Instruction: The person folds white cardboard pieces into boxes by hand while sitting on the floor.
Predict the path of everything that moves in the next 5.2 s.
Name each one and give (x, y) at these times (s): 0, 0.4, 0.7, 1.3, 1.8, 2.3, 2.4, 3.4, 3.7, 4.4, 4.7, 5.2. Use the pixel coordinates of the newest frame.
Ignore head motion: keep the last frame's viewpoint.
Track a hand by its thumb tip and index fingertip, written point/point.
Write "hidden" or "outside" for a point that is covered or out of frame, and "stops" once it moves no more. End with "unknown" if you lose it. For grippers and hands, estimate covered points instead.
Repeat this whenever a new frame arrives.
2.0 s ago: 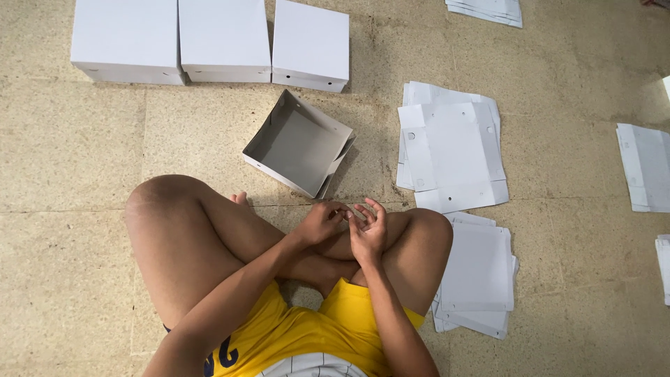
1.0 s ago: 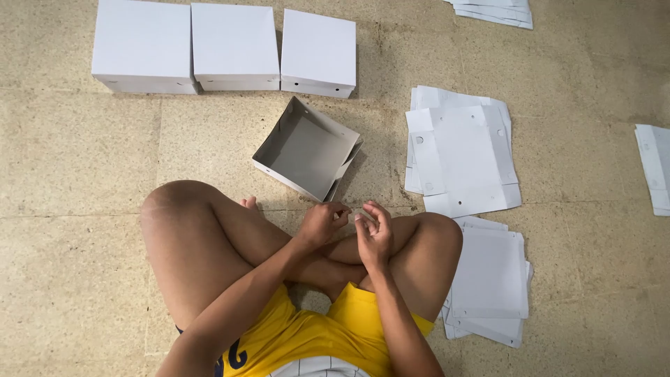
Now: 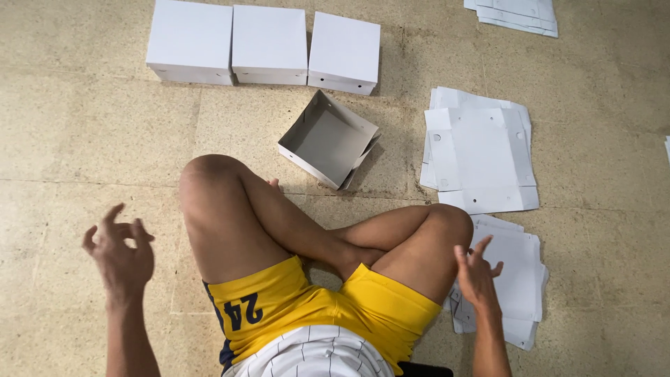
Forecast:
left hand: (139, 221)/(125, 204) (201, 235)/(181, 208) (147, 237)/(136, 213) (200, 216)/(160, 192) (318, 211)/(316, 181) (319, 200)/(342, 183) (317, 200)/(340, 181) (304, 185)/(291, 157) (305, 182)/(298, 158) (307, 178)/(305, 165) (309, 180)/(302, 164) (311, 182)/(298, 161)
right hand: (461, 245)/(491, 236) (458, 247)/(459, 264) (506, 285)/(519, 275) (373, 187)/(395, 141) (387, 149)/(375, 118) (370, 177)/(375, 146) (367, 179)/(375, 147) (350, 184)/(361, 172) (352, 180)/(362, 160) (352, 176)/(356, 176) (352, 176)/(359, 169) (346, 181)/(366, 159)

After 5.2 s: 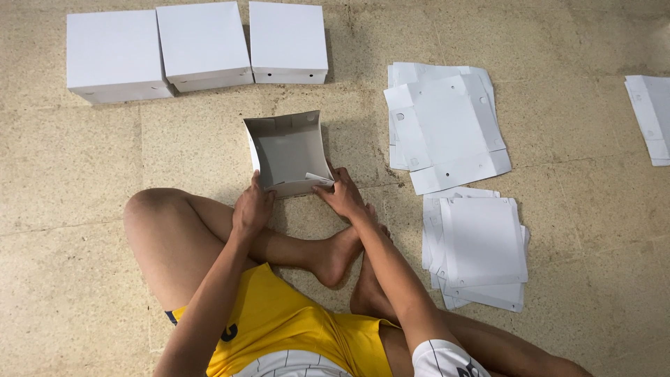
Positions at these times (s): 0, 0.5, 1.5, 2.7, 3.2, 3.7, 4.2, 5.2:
left hand: (274, 194)/(257, 174) (268, 194)/(242, 163) (271, 194)/(267, 188) stops
right hand: (311, 186)/(328, 159) (310, 191)/(331, 159) (311, 191)/(327, 166) (313, 191)/(325, 176) stops

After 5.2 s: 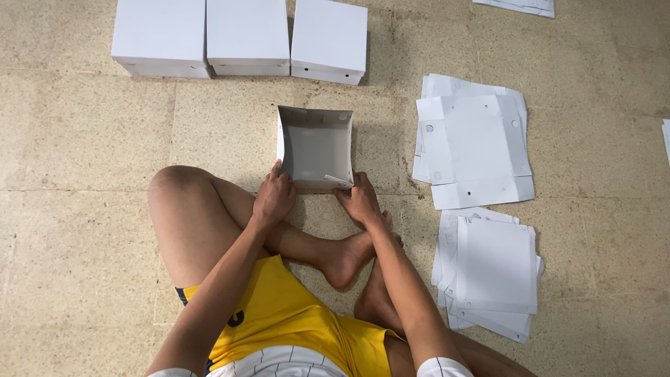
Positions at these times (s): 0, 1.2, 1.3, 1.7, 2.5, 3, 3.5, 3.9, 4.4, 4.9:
left hand: (291, 187)/(288, 180) (291, 188)/(287, 181) (292, 188)/(288, 180) (294, 188)/(295, 185) (295, 194)/(298, 191) (296, 189)/(300, 178) (292, 182)/(280, 159) (292, 178)/(290, 164) (289, 182)/(289, 164) (318, 195)/(316, 197)
right hand: (335, 191)/(349, 175) (334, 190)/(348, 177) (334, 189)/(347, 177) (341, 186)/(354, 165) (342, 188)/(348, 181) (336, 187)/(348, 160) (340, 180)/(346, 161) (340, 180)/(342, 165) (337, 182)/(343, 165) (357, 174)/(364, 172)

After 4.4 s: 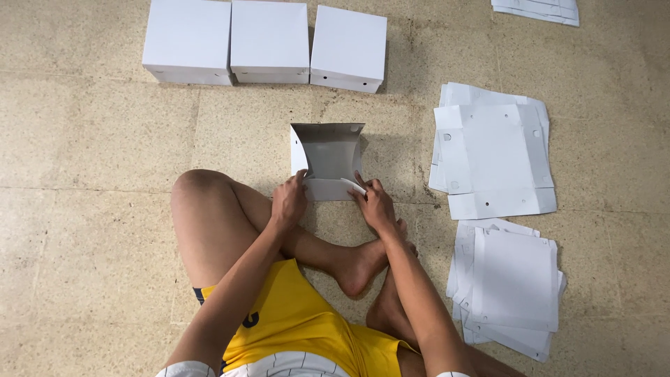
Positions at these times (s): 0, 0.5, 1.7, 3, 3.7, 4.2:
open white cardboard box with grey interior: (327, 161) (332, 155) (349, 172) (355, 171) (354, 154) (355, 148)
left hand: (303, 188)/(304, 170) (332, 201)/(330, 203) (379, 228)/(380, 224) (379, 217)/(392, 211) (383, 180)/(391, 175) (377, 183)/(384, 177)
right hand: (352, 189)/(358, 172) (371, 181)/(378, 179) (363, 211)/(381, 183) (398, 203)/(407, 198) (401, 174)/(405, 175) (393, 174)/(392, 176)

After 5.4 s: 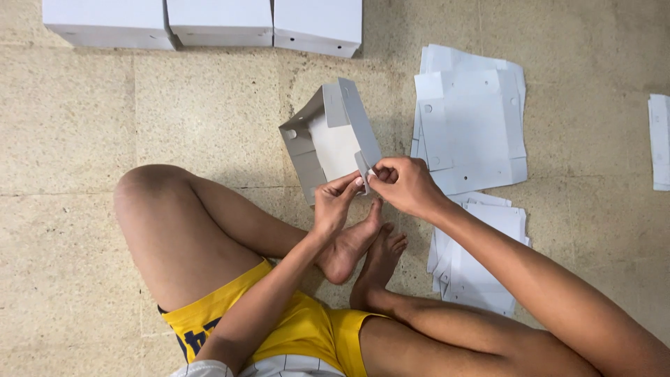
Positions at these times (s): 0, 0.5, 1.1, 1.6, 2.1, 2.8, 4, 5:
open white cardboard box with grey interior: (331, 141) (327, 150) (332, 151) (340, 154) (365, 153) (352, 202) (306, 130) (273, 158)
left hand: (362, 181)/(361, 169) (366, 184)/(364, 171) (367, 184)/(364, 168) (370, 199)/(376, 176) (373, 195)/(373, 192) (336, 257)/(335, 233) (323, 183)/(324, 168) (313, 180)/(317, 183)
right hand: (370, 179)/(373, 177) (369, 186)/(374, 183) (373, 193)/(369, 185) (371, 202)/(379, 173) (375, 204)/(405, 175) (367, 247)/(359, 224) (329, 177)/(360, 136) (319, 184)/(322, 163)

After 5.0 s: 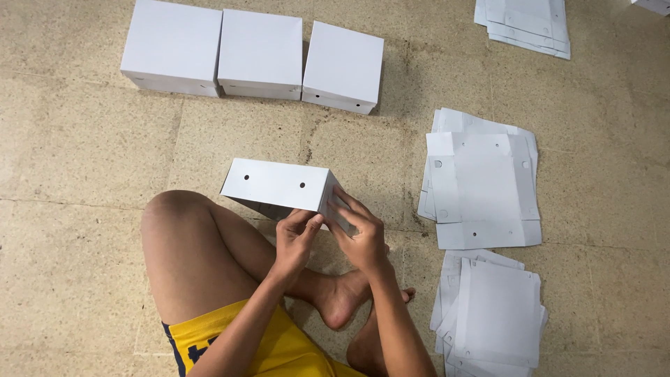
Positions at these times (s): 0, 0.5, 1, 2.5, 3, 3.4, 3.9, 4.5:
open white cardboard box with grey interior: (285, 193) (286, 188) (286, 190) (279, 203) (291, 159) (315, 174) stops
left hand: (320, 217)/(323, 220) (325, 206)/(328, 207) (321, 213)/(323, 209) (316, 211)/(313, 201) (371, 209)/(362, 203) (324, 223)/(331, 220) (275, 222)/(276, 206) (275, 214)/(267, 178)
right hand: (322, 220)/(327, 201) (334, 212)/(331, 199) (333, 212)/(333, 207) (324, 228)/(317, 220) (349, 215)/(386, 174) (335, 224)/(348, 214) (337, 216)/(341, 215) (330, 223)/(354, 202)

